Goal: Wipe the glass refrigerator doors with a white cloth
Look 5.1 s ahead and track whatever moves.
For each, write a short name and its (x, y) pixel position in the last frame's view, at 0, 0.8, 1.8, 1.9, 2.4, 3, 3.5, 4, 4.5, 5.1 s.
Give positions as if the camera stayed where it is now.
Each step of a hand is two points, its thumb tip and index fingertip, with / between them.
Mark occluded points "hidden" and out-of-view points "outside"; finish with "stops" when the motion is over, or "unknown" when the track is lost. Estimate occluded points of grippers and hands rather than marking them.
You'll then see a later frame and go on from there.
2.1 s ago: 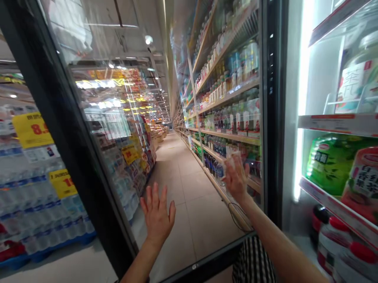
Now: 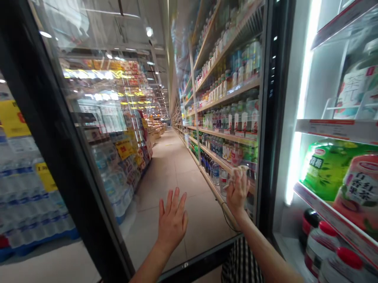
white cloth: (238, 177) (242, 177) (225, 143) (197, 154) (188, 140) (237, 116) (215, 103) (157, 111) (128, 118) (108, 87)
left hand: (184, 210)/(186, 195) (183, 221)/(188, 206) (140, 201)/(132, 184) (139, 202)/(132, 185) (136, 205)/(132, 188) (127, 170)/(116, 150) (122, 170)/(116, 151) (112, 163)/(105, 143) (107, 158)/(100, 137) (90, 162)/(71, 136)
right hand: (232, 185)/(236, 173) (229, 185)/(233, 173) (223, 154)/(223, 139) (206, 160)/(198, 148) (192, 151)/(183, 140) (229, 124)/(234, 108) (210, 115)/(210, 98) (169, 118)/(154, 102) (142, 123)/(120, 110) (112, 114)/(91, 94)

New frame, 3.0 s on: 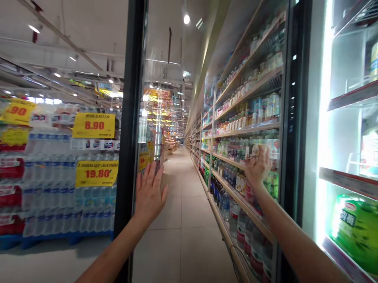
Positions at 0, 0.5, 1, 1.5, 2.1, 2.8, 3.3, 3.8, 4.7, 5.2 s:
white cloth: (259, 155) (242, 142) (198, 142) (178, 145) (173, 125) (192, 121) (232, 133) (229, 135) (233, 170) (254, 173)
left hand: (165, 184)/(163, 167) (163, 183)/(163, 168) (159, 176)/(159, 160) (157, 172)/(157, 156) (149, 173)/(150, 155) (153, 162)/(154, 142) (187, 144)/(185, 127) (209, 153)/(209, 137) (211, 164)/(212, 149) (215, 187)/(218, 172)
right hand: (252, 160)/(257, 147) (237, 151)/(238, 138) (204, 149)/(197, 136) (185, 150)/(175, 139) (169, 141)/(162, 128) (188, 136)/(182, 123) (237, 139)/(234, 126) (237, 141)/(231, 129) (239, 174)/(233, 162) (247, 183)/(247, 170)

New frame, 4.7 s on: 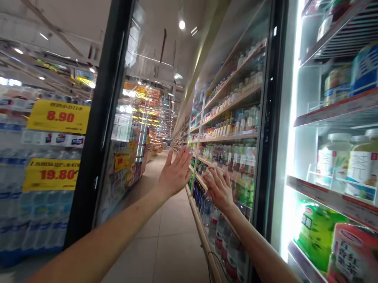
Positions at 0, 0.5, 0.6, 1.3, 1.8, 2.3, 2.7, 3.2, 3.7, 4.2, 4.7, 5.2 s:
white cloth: (213, 176) (232, 180) (237, 181) (210, 203) (179, 199) (157, 195) (149, 196) (166, 201) (177, 167) (204, 189) (226, 194) (229, 186)
left hand: (191, 170)/(193, 154) (194, 194)/(197, 178) (194, 198)/(198, 182) (200, 211)/(209, 204) (171, 214)/(182, 208) (146, 215)/(159, 210) (139, 208)/(152, 202) (153, 207)/(166, 204) (173, 190)/(183, 183) (197, 197)/(208, 191) (220, 200)/(228, 195) (225, 202)/(232, 196)
right hand: (218, 181)/(213, 169) (225, 190)/(226, 177) (229, 190)/(234, 177) (219, 200)/(224, 188) (211, 206)/(213, 193) (201, 209)/(200, 197) (201, 209)/(200, 196) (201, 208)/(200, 196) (202, 209)/(200, 196) (221, 203)/(224, 190) (237, 202)/(242, 190) (242, 206)/(246, 193)

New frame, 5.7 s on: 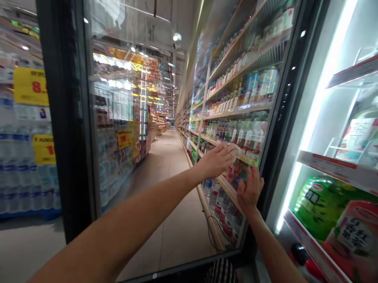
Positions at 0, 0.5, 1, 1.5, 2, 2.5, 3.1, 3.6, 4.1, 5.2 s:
white cloth: (233, 151) (214, 154) (174, 117) (136, 96) (153, 132) (151, 109) (194, 109) (209, 120) (199, 88) (158, 118)
left hand: (227, 167)/(236, 162) (205, 157)/(217, 152) (169, 137)/(180, 130) (141, 123)/(150, 113) (141, 135)/(153, 129) (143, 123)/(155, 116) (185, 120)/(198, 113) (201, 129)/(214, 125) (200, 113)/(212, 103) (162, 135)/(155, 103)
right hand: (241, 180)/(248, 168) (225, 167)/(231, 153) (206, 152)/(207, 138) (192, 141)/(191, 124) (190, 141)/(187, 126) (190, 142)/(188, 127) (213, 136)/(218, 120) (231, 142)/(235, 126) (233, 144)/(239, 129) (157, 128)/(153, 107)

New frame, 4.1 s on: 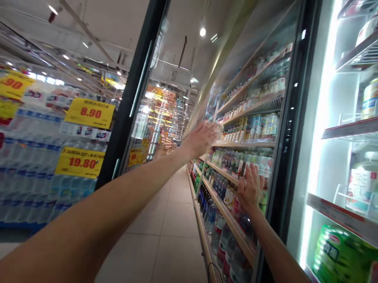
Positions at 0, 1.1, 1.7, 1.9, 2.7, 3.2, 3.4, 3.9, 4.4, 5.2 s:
white cloth: (215, 131) (181, 152) (177, 155) (229, 152) (224, 157) (239, 160) (267, 165) (251, 162) (227, 178) (214, 185)
left hand: (214, 150)/(224, 143) (182, 165)/(182, 141) (172, 165)/(173, 142) (173, 165)/(172, 143) (174, 166)/(172, 144) (174, 166)/(173, 145) (173, 167)/(173, 145) (174, 170)/(175, 150) (178, 195)/(185, 178) unknown
right hand: (242, 178)/(247, 165) (179, 159)/(179, 144) (178, 161)/(176, 148) (224, 157)/(221, 148) (226, 166)/(229, 150) (241, 168)/(242, 153) (260, 167)/(270, 156) (245, 172)/(250, 160) (230, 185)/(227, 174) (220, 191)/(217, 179)

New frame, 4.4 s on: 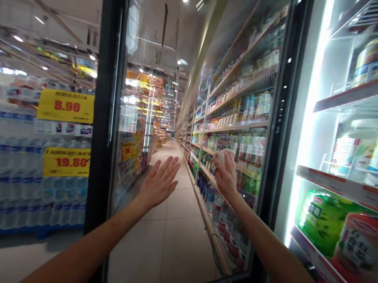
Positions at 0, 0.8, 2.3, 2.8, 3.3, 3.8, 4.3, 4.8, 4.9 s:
white cloth: (223, 159) (211, 167) (225, 184) (194, 193) (210, 190) (230, 183) (196, 192) (190, 189) (200, 163)
right hand: (226, 166)/(223, 155) (217, 172)/(214, 161) (218, 194)/(222, 182) (201, 198)/(197, 187) (204, 199)/(202, 188) (215, 195)/(220, 183) (200, 199)/(196, 187) (189, 195)/(180, 187) (192, 180)/(188, 167)

